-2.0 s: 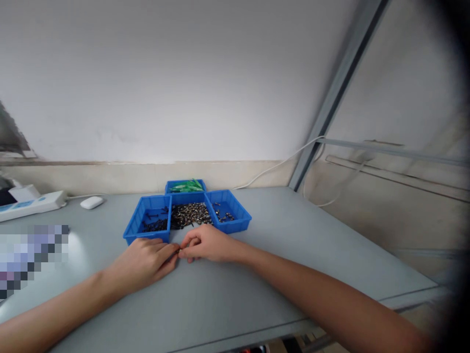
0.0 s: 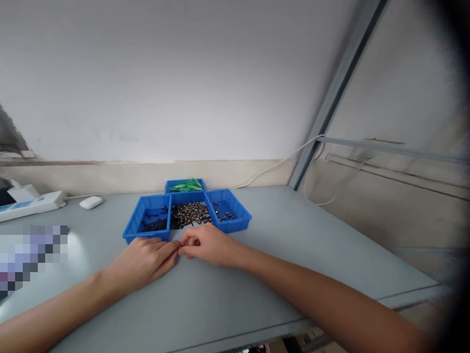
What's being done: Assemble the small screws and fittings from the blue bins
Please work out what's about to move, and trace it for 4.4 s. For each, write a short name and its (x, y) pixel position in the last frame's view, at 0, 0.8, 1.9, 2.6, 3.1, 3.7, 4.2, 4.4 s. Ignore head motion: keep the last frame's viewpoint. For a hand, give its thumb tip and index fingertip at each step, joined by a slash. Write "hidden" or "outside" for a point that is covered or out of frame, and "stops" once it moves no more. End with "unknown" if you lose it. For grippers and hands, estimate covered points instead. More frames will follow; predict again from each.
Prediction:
left hand: (177, 255)/(177, 254) (177, 254)/(170, 260) (177, 255)/(171, 260) (176, 255)/(173, 258) (176, 254)/(170, 261) (175, 252)/(171, 258) (176, 245)/(170, 263) (177, 246)/(170, 263)
right hand: (180, 252)/(181, 253) (177, 249)/(186, 256) (179, 251)/(186, 260) (181, 259)/(179, 252) (185, 258)/(182, 251) (188, 246)/(181, 245) (188, 239)/(176, 241) (185, 241)/(177, 240)

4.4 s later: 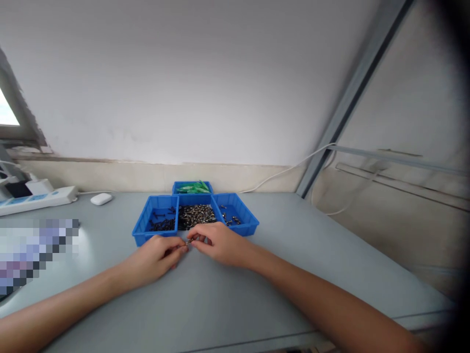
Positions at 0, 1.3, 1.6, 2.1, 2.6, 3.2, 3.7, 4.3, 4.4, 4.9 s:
left hand: (186, 247)/(178, 264) (185, 252)/(179, 258) (185, 251)/(183, 256) (184, 251)/(185, 254) stops
right hand: (194, 243)/(185, 242) (193, 253)/(189, 250) (192, 251)/(188, 248) (192, 250)/(187, 247) (191, 251)/(187, 246) (193, 252)/(188, 250) (192, 251)/(193, 264) (192, 252)/(198, 267) (192, 252)/(196, 265) (190, 244)/(192, 262)

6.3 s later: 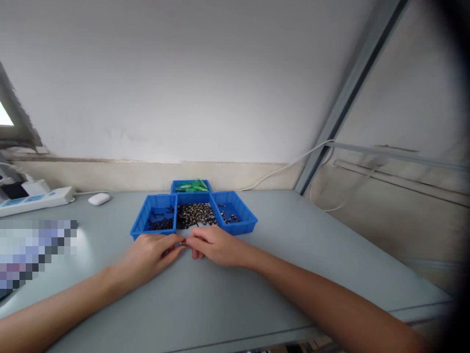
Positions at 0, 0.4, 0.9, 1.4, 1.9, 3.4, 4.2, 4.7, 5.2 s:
right hand: (188, 241)/(191, 253) (187, 244)/(185, 249) (187, 244)/(183, 248) (188, 241)/(182, 244) (187, 239)/(182, 242) (188, 247)/(190, 254) (188, 247)/(186, 246) (188, 243)/(192, 256) (189, 248)/(186, 244)

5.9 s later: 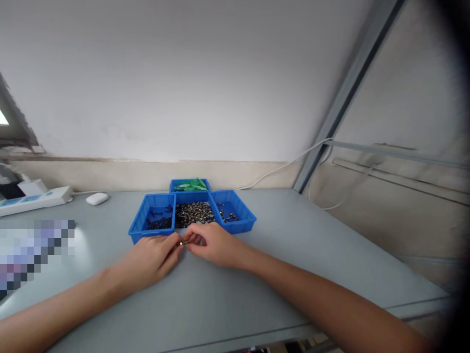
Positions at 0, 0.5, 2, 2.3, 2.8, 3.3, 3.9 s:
right hand: (187, 247)/(185, 246) (187, 247)/(190, 249) (193, 252)/(188, 255) (193, 251)/(186, 254) (189, 246)/(183, 245) stops

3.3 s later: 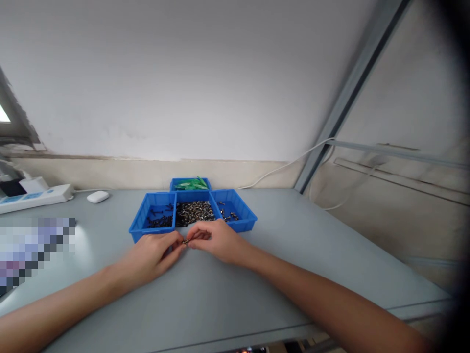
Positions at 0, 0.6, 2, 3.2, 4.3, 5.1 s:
right hand: (190, 245)/(186, 244) (187, 244)/(185, 246) (188, 245)/(183, 245) (187, 246)/(188, 248) (186, 246)/(194, 257) (189, 247)/(187, 246)

